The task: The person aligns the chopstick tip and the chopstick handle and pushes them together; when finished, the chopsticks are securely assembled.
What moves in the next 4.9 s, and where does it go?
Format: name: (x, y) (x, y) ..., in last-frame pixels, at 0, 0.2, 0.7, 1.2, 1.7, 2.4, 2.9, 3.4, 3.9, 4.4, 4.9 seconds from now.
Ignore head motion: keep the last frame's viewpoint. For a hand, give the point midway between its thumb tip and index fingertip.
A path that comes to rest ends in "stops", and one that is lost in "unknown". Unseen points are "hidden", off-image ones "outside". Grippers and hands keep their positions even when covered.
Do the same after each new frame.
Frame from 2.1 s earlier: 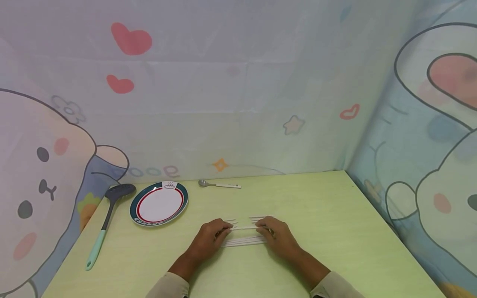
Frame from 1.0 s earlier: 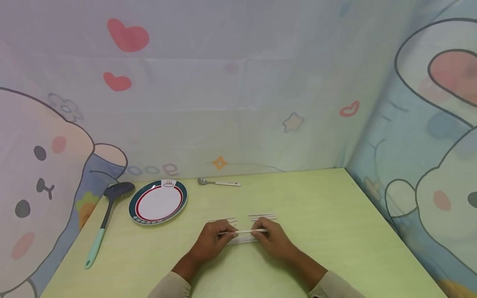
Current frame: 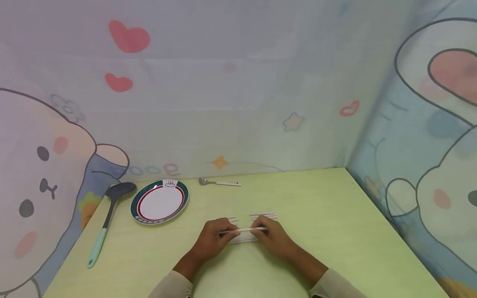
left hand: (237, 226) (235, 224) (234, 225) (234, 228) (234, 229) (229, 222) (228, 223) (229, 219) (233, 220) (234, 222) (238, 225)
right hand: (249, 225) (254, 222) (260, 221) (260, 223) (260, 224) (261, 214) (261, 215) (260, 213) (255, 215) (253, 217) (249, 224)

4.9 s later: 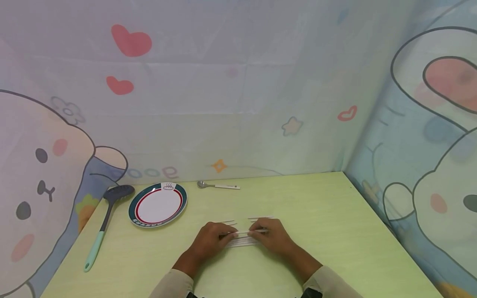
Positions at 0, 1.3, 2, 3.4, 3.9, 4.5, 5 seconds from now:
left hand: (236, 228) (233, 225) (231, 226) (226, 220) (226, 221) (227, 219) (230, 219)
right hand: (247, 227) (254, 221) (256, 224) (258, 217) (256, 217) (258, 214) (252, 214)

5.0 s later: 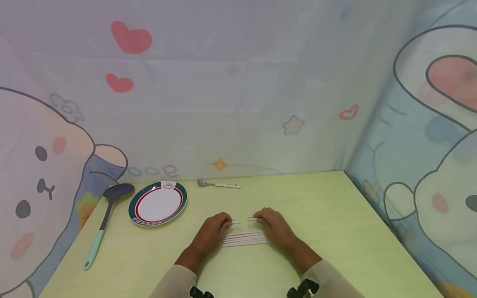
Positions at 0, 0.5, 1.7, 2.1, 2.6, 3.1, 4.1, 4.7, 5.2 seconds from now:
white chopstick tip: (230, 223) (233, 225) (234, 227) (233, 226) (231, 226) (232, 229) stops
white chopstick handle: (258, 219) (255, 224) (252, 227) (253, 224) (258, 223) (259, 225) (260, 229) stops
left hand: (231, 218) (234, 221) (237, 224) (236, 221) (230, 221) (227, 224) (226, 225) (227, 228) (225, 219)
right hand: (253, 214) (248, 220) (245, 223) (247, 220) (256, 219) (260, 221) (263, 223) (262, 223) (262, 215)

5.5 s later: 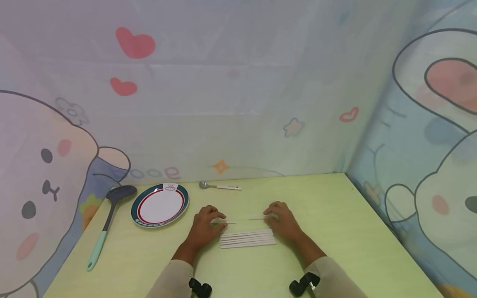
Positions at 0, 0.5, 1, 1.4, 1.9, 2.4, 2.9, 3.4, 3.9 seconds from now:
white chopstick tip: (224, 223) (225, 223) (227, 218) (231, 221) stops
left hand: (225, 217) (224, 218) (227, 215) (231, 219) (233, 220) (234, 221) (238, 221) (234, 219) (228, 222)

